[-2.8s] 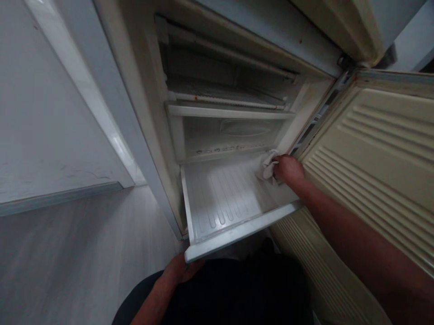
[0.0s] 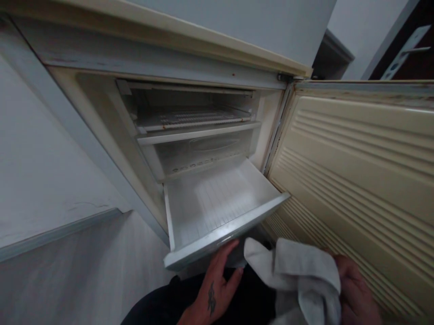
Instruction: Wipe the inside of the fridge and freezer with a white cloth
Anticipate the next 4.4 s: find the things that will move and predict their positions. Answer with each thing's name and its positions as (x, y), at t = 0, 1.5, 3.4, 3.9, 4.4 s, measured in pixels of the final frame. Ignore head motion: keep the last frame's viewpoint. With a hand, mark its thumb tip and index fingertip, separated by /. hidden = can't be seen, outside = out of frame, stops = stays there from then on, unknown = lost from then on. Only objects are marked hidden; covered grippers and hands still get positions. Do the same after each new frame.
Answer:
white cloth: hidden (232, 217) (245, 148) (227, 152) (204, 167)
translucent plastic freezer drawer: (220, 209) (202, 184) stops
left hand: (239, 268)/(236, 243) (217, 211)/(216, 199) unknown

